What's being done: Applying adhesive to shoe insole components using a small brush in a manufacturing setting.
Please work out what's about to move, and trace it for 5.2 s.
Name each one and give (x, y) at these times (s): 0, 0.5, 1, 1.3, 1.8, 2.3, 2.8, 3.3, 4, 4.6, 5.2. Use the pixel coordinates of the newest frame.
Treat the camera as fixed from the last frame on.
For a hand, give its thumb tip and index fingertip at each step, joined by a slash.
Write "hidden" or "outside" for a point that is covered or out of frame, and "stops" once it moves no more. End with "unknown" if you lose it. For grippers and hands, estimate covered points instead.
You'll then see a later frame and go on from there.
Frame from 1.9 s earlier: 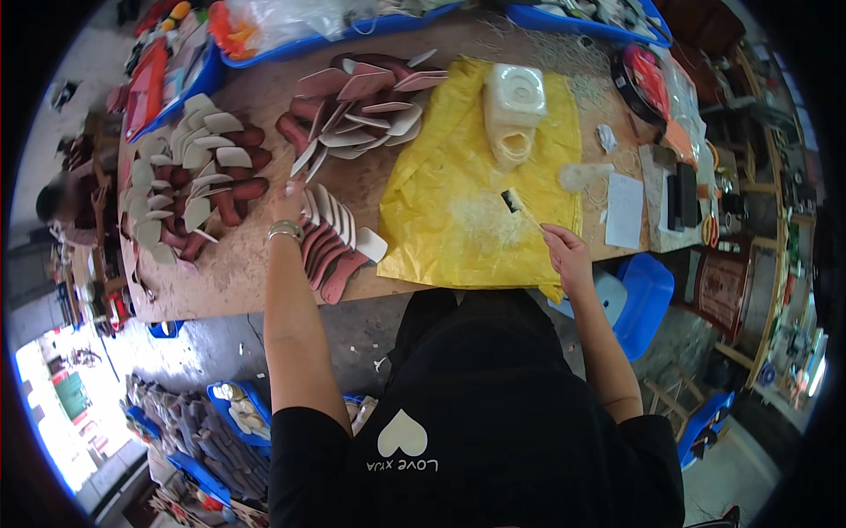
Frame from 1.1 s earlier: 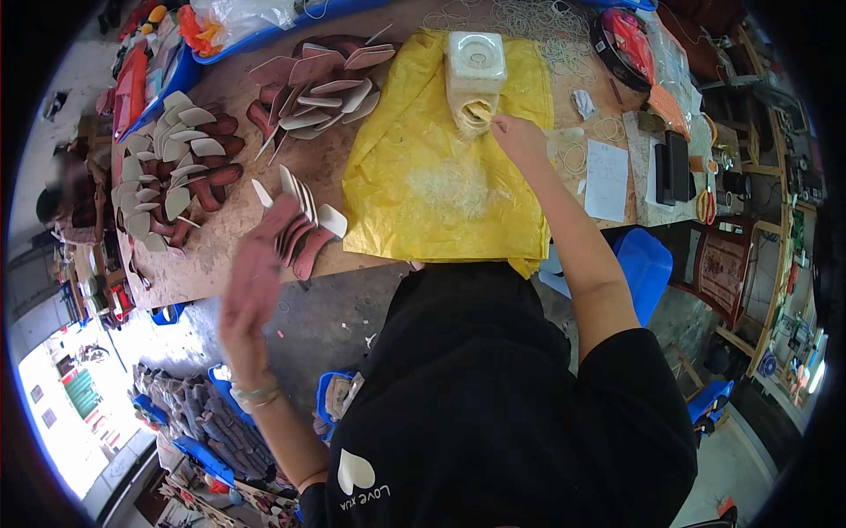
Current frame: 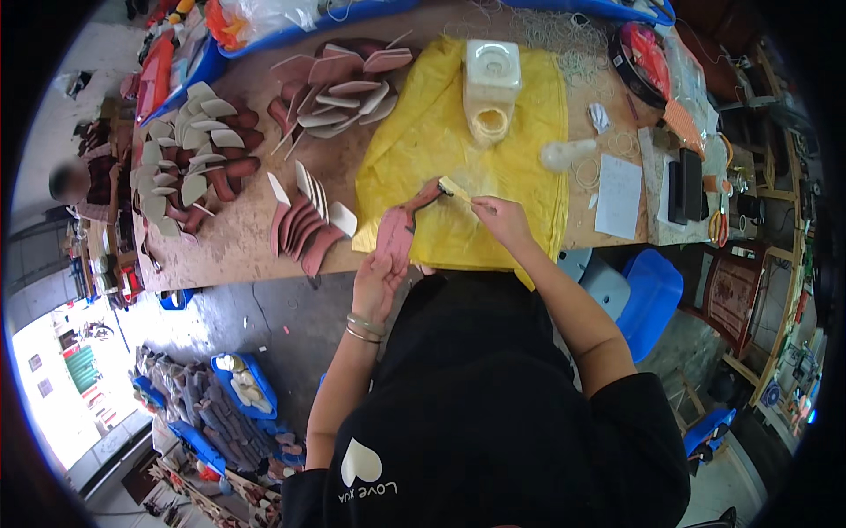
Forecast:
small yellow glue brush: (461, 194) (434, 186) (446, 174) (465, 211) (502, 120) (481, 185) (478, 179) (456, 177) (436, 180) (458, 137) (424, 204)
red and white insole: (399, 226) (401, 216) (399, 214) (399, 206) (412, 199) (416, 191) (419, 203) (419, 210) (402, 211) (379, 201) (333, 185)
left hand: (386, 255)/(387, 250) (381, 238)/(372, 225) (381, 239)/(371, 227) (385, 238)/(365, 214) (382, 219)/(377, 220) (393, 220)/(398, 216) (387, 231)/(394, 226) (390, 238)/(393, 229) (373, 239)/(374, 229) (341, 238)/(346, 226) (317, 229)/(322, 216)
right hand: (473, 204)/(474, 199) (453, 191)/(452, 190) (459, 184)/(459, 182) (482, 221)/(482, 218) (514, 129)/(517, 130) (503, 198)/(502, 195) (496, 196)/(496, 189) (478, 192)/(478, 186) (455, 196)/(454, 192) (484, 158)/(484, 149) (453, 215)/(449, 208)

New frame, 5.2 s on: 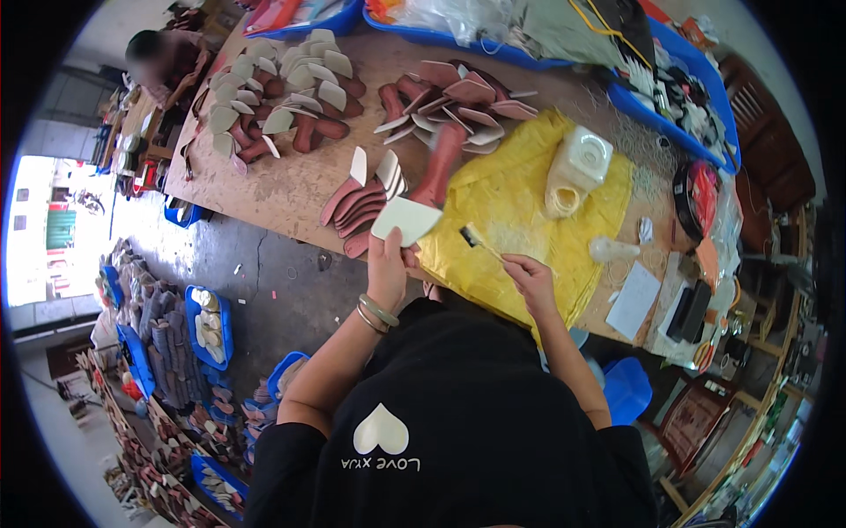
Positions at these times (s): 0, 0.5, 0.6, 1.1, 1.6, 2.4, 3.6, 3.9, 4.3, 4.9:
small yellow glue brush: (485, 247) (535, 244) (543, 251) (552, 262) (576, 222) (568, 203) (522, 228) (503, 228) (492, 226) (557, 247)
red and white insole: (424, 195) (397, 99) stops
red and white insole: (348, 186) (348, 186) (348, 186) (377, 194) (420, 206) (476, 245) (458, 241) (461, 243) (464, 242) (474, 231)
left hand: (396, 226)/(403, 217) (387, 109)/(396, 115) (362, 123)/(367, 128) (342, 168)/(336, 163) (369, 212)/(373, 198) (455, 270)/(454, 263) (437, 264)/(436, 258) (436, 257)/(430, 239) (439, 258)/(433, 240) (451, 265)/(443, 243)
right hand: (506, 266)/(503, 259) (550, 268)/(549, 260) (556, 272)/(555, 265) (561, 287)/(561, 282) (582, 241)/(585, 238) (573, 216)/(573, 216) (526, 242)/(527, 238) (516, 240)/(514, 238) (509, 238)/(509, 235) (567, 262)/(566, 259)

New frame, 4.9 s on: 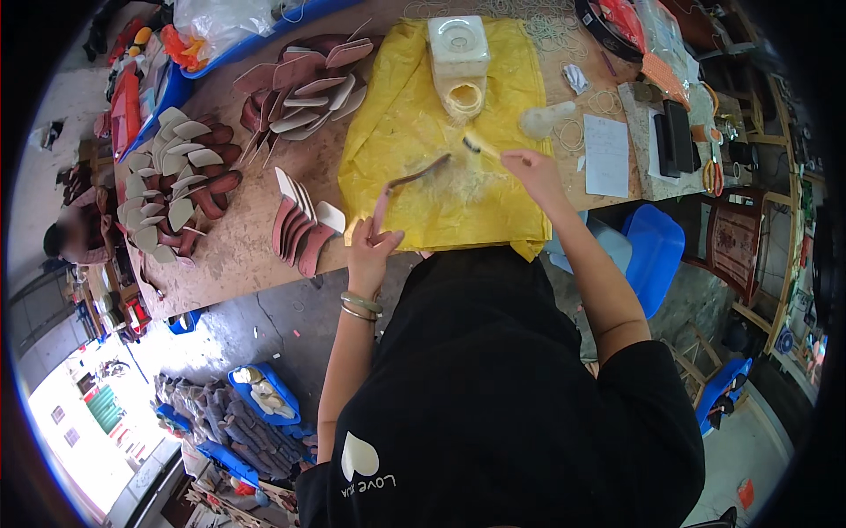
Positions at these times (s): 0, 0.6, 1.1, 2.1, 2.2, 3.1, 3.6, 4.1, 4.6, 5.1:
small yellow glue brush: (486, 149) (477, 103) (435, 203) (415, 177) (402, 192) (444, 159) (410, 178) (419, 169) (422, 130) (429, 180)
red and white insole: (391, 186) (404, 200) (400, 188) (398, 192) (400, 193) (370, 195) (368, 188) (250, 152) (234, 134) (234, 134)
red and white insole: (283, 207) (283, 207) (283, 207) (283, 207) (283, 207) (283, 207) (283, 207) (283, 207) (283, 207) (268, 196)
left hand: (390, 232)/(373, 214) (379, 225)/(386, 224) (375, 222)/(382, 216) (374, 230)/(373, 222) (375, 230)/(375, 221) (341, 237)/(344, 230) (345, 234)/(345, 226) (235, 184)/(242, 177) (263, 194)/(265, 197) (288, 176)/(275, 177)
right hand: (505, 160)/(505, 156) (494, 118)/(497, 118) (464, 213)/(462, 205) (440, 193)/(438, 185) (426, 204)/(424, 197) (467, 171)/(466, 164) (440, 196)/(436, 184) (449, 181)/(443, 176) (444, 148)/(446, 139) (464, 186)/(462, 188)

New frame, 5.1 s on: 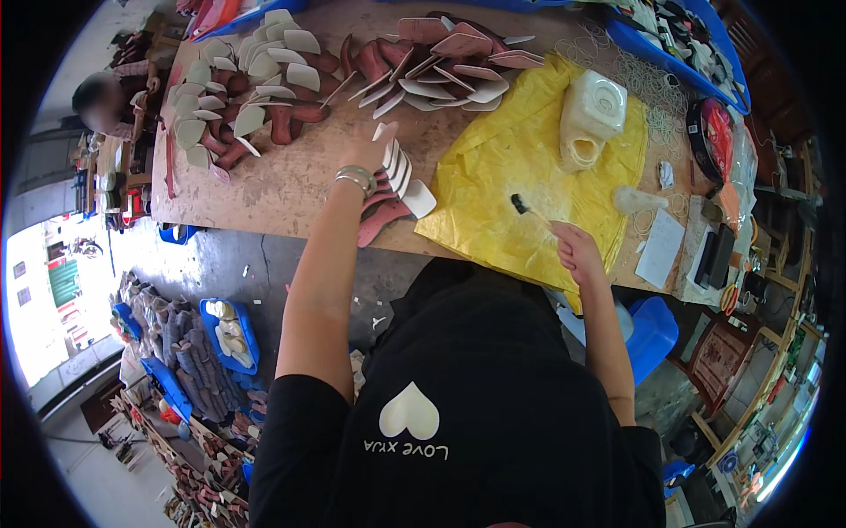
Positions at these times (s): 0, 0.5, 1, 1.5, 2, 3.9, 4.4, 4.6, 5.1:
small yellow glue brush: (534, 214) (603, 207) (601, 169) (540, 232) (556, 213) (603, 178) (530, 249) (540, 230) (550, 184)
red and white insole: (381, 136) (348, 135) (500, 210) (498, 219) (492, 217) (516, 209) (511, 220) stops
left hand: (402, 129)/(385, 122) (335, 132)/(334, 123) (475, 224)/(468, 212) (474, 239)/(473, 234) (467, 237)/(465, 230) (481, 221)/(478, 229) (478, 238)/(479, 236) stops
right hand: (561, 237)/(555, 236) (612, 228)/(609, 225) (607, 187)/(608, 186) (564, 253)/(561, 246) (561, 233)/(562, 228) (607, 199)/(608, 201) (546, 269)/(543, 261) (553, 249)/(552, 244) (564, 196)/(563, 192)

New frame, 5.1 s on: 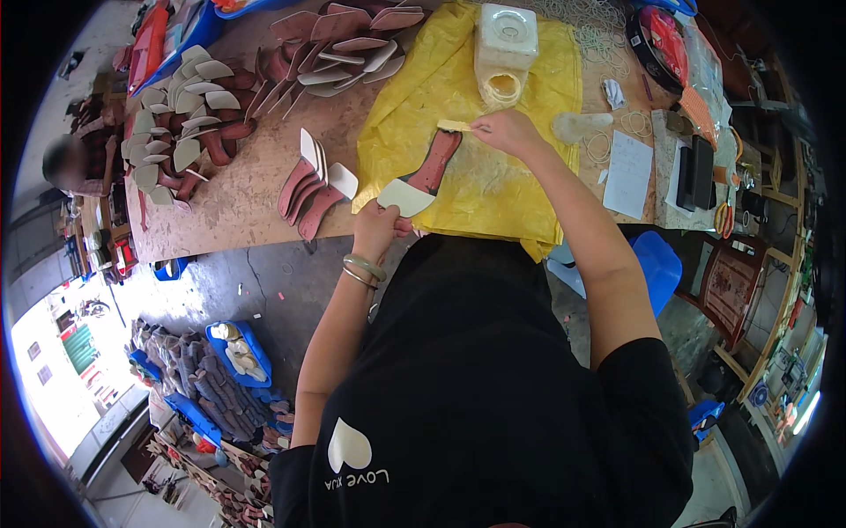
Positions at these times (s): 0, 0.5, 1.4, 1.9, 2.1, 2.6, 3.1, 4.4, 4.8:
small yellow glue brush: (459, 125) (424, 180) (481, 146) (458, 183) (437, 200) (440, 116) (422, 104) (536, 110) (514, 92)
red and white insole: (423, 180) (424, 174) (427, 179) (421, 172) (405, 172) (383, 171) (354, 183) (258, 80) (258, 80)
red and white insole: (299, 168) (299, 168) (299, 168) (299, 168) (299, 168) (299, 168) (299, 168) (245, 175) (395, 163)
left hand: (397, 206)/(400, 206) (402, 207)/(403, 207) (398, 206)/(403, 202) (395, 206)/(398, 201) (384, 206)/(385, 202) (360, 214)/(362, 205) (333, 231)/(336, 221) (223, 177)/(225, 165) (371, 183)/(367, 170)
right hand: (478, 131)/(477, 128) (444, 186)/(444, 185) (498, 166)/(498, 161) (486, 196)/(480, 192) (468, 209)/(463, 203) (458, 146)/(458, 133) (447, 128)/(447, 116) (552, 137)/(556, 132) (526, 108)/(527, 104)

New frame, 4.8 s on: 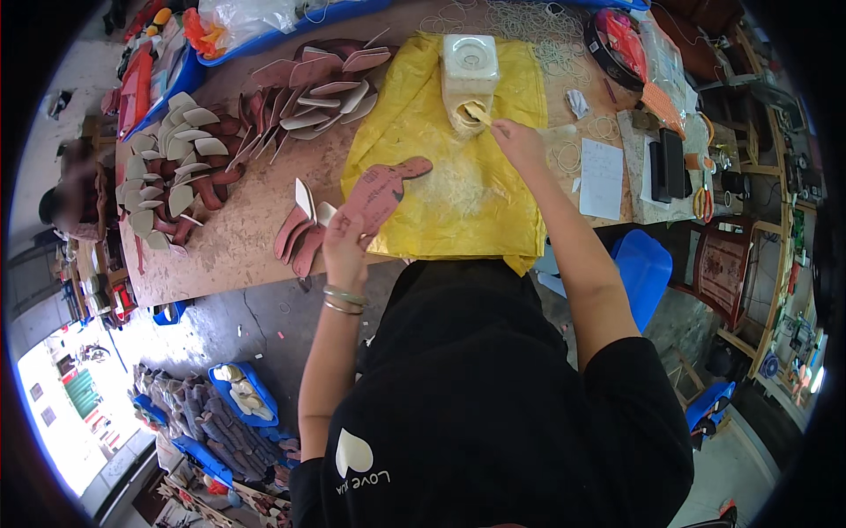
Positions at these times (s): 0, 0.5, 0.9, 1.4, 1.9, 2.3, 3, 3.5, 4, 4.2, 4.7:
small yellow glue brush: (481, 116) (471, 170) (421, 193) (438, 162) (399, 185) (422, 167) (484, 126) (482, 124) (445, 213) (440, 209) (437, 206)
red and white insole: (377, 197) (390, 208) (389, 213) (387, 211) (386, 210) (386, 207) (388, 191) (389, 183) (402, 199) stops
left hand: (356, 218)/(352, 206) (382, 242)/(380, 235) (381, 245)/(386, 239) (370, 240)/(364, 233) (366, 233)/(356, 220) (368, 233)/(357, 226) (376, 229)/(365, 221) (370, 210)/(376, 217) (390, 228)/(392, 220) (389, 233)/(390, 223) (384, 233)/(390, 226)
right hand: (494, 130)/(495, 125) (493, 187)/(492, 181) (446, 207)/(443, 200) (451, 172)/(452, 168) (424, 189)/(422, 182) (440, 173)/(441, 169) (499, 142)/(500, 139) (498, 144)/(501, 140) (468, 223)/(466, 217) (461, 221)/(460, 215) (463, 213)/(461, 205)

